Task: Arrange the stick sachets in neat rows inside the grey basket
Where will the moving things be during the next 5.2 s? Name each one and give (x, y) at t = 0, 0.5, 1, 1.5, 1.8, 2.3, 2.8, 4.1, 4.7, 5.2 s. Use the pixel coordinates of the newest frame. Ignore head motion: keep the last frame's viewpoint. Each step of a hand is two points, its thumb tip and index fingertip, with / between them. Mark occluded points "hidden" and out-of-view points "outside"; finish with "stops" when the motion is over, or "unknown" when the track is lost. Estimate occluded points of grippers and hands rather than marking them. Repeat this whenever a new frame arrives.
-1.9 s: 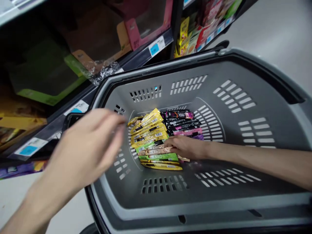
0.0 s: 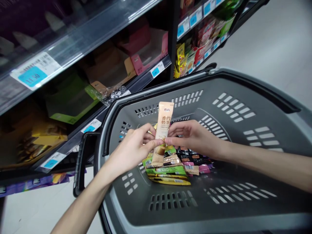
beige milk tea stick sachet: (162, 133) (163, 141) (165, 151) (163, 151) (162, 150) (161, 143) (149, 128) (165, 132) (119, 57) hidden
left hand: (163, 141)/(159, 141) (164, 140)/(157, 151) (164, 148)/(159, 160) (163, 143)/(156, 157) (161, 145)/(155, 158) (161, 140)/(156, 149) (156, 134)/(153, 126) (162, 143)/(168, 127) (110, 66)/(116, 58) unknown
right hand: (166, 145)/(165, 141) (165, 149)/(167, 143) (164, 149)/(168, 149) (165, 148)/(166, 150) (165, 147)/(163, 148) (164, 143)/(165, 145) (161, 144)/(162, 146) (170, 125)/(172, 128) (180, 114)/(180, 128) (174, 119)/(178, 133)

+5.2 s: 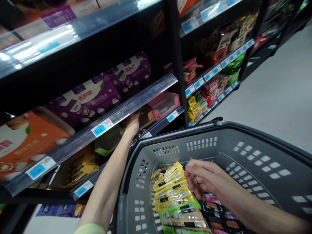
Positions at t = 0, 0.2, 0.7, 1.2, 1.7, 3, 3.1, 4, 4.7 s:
beige milk tea stick sachet: (184, 223) (184, 223) (184, 223) (184, 223) (181, 215) (175, 199) (176, 196) (180, 198) (183, 201)
right hand: (184, 167)/(189, 180) (183, 168)/(190, 182) (186, 171)/(187, 178) (206, 216)/(198, 216) (202, 218)/(193, 220) (187, 168)/(192, 176) (189, 167)/(192, 174) (182, 200)/(182, 196) (183, 219)/(185, 201)

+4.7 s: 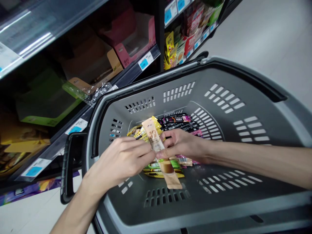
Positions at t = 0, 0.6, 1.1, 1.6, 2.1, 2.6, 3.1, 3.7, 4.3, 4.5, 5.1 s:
beige milk tea stick sachet: (161, 153) (161, 165) hidden hidden hidden (134, 151) (139, 120) (144, 127) (145, 124) (144, 125) (141, 127)
left hand: (151, 154)/(150, 158) (149, 151)/(152, 154) (148, 150)/(149, 155) (148, 148)/(151, 150) (147, 145)/(152, 138) (146, 142)/(155, 129) (136, 129)/(140, 124) (122, 134)/(131, 135) (123, 136)/(133, 134) (121, 134)/(129, 133) (127, 130)/(135, 117)
right hand: (159, 164)/(159, 148) (154, 163)/(157, 162) (154, 158)/(169, 160) (154, 160)/(166, 161) (154, 151)/(156, 151) (157, 131)/(155, 128) (169, 106)/(164, 112) (172, 105)/(170, 101) (170, 107)/(169, 102) (170, 107)/(168, 102) (170, 107)/(168, 105)

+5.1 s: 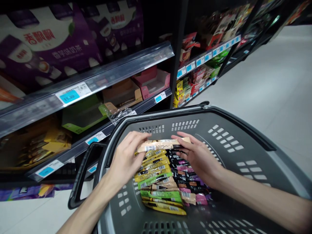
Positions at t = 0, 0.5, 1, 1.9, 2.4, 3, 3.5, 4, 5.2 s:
beige milk tea stick sachet: (163, 144) (163, 142) (175, 133) hidden hidden hidden hidden hidden hidden
green milk tea stick sachet: (161, 194) (161, 194) (161, 194) (161, 194) (161, 194) (161, 194) (161, 194) (158, 186) (158, 174)
left hand: (143, 147)/(152, 137) (146, 142)/(145, 140) (149, 140)/(154, 142) (121, 106)/(117, 102) (125, 107)/(124, 103) (141, 125)/(140, 116) (150, 167)/(154, 161) (154, 193)/(157, 170) (158, 178)/(152, 167)
right hand: (178, 136)/(177, 133) (176, 137)/(175, 141) (187, 129)/(180, 131) (181, 134)/(176, 142) (178, 139)/(175, 143) (171, 165)/(168, 165) (182, 199)/(176, 199) (163, 184)/(160, 188) (163, 177)/(158, 172)

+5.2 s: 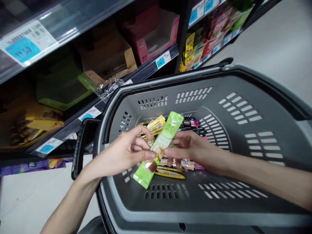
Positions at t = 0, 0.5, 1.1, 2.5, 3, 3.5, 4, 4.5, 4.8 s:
green milk tea stick sachet: (158, 150) (160, 158) (164, 156) (169, 155) (167, 155) (164, 153) (162, 152) (153, 133) (159, 131)
left hand: (158, 155)/(152, 144) (158, 160)/(152, 160) (157, 162)/(160, 161) (159, 157)/(152, 159) (158, 157)/(154, 156) (159, 156)/(154, 157) (153, 156)/(164, 157) (140, 136)/(146, 137) (144, 143)/(150, 145)
right hand: (165, 155)/(159, 149) (161, 154)/(164, 162) (161, 159)/(166, 165) (161, 162)/(163, 161) (160, 155)/(165, 166) (162, 151)/(164, 167) (163, 148)/(158, 153) (175, 122)/(167, 127) (179, 118)/(176, 123)

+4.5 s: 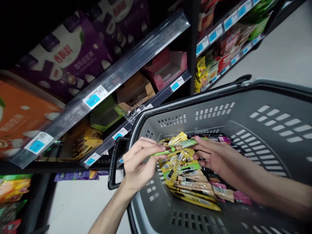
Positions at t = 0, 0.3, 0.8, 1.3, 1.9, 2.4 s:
green milk tea stick sachet: (174, 149) (179, 148) (194, 148) (194, 150) (195, 151) (201, 153)
left hand: (162, 152)/(167, 152) (166, 158)/(171, 159) (184, 183)/(183, 185) (186, 180)/(189, 179) (175, 169)/(188, 166) (186, 175)/(187, 163)
right hand: (195, 139)/(188, 144) (198, 135)/(196, 139) (200, 136)/(200, 139) (198, 145)/(196, 140) (196, 147)/(194, 147) (193, 153)/(211, 173)

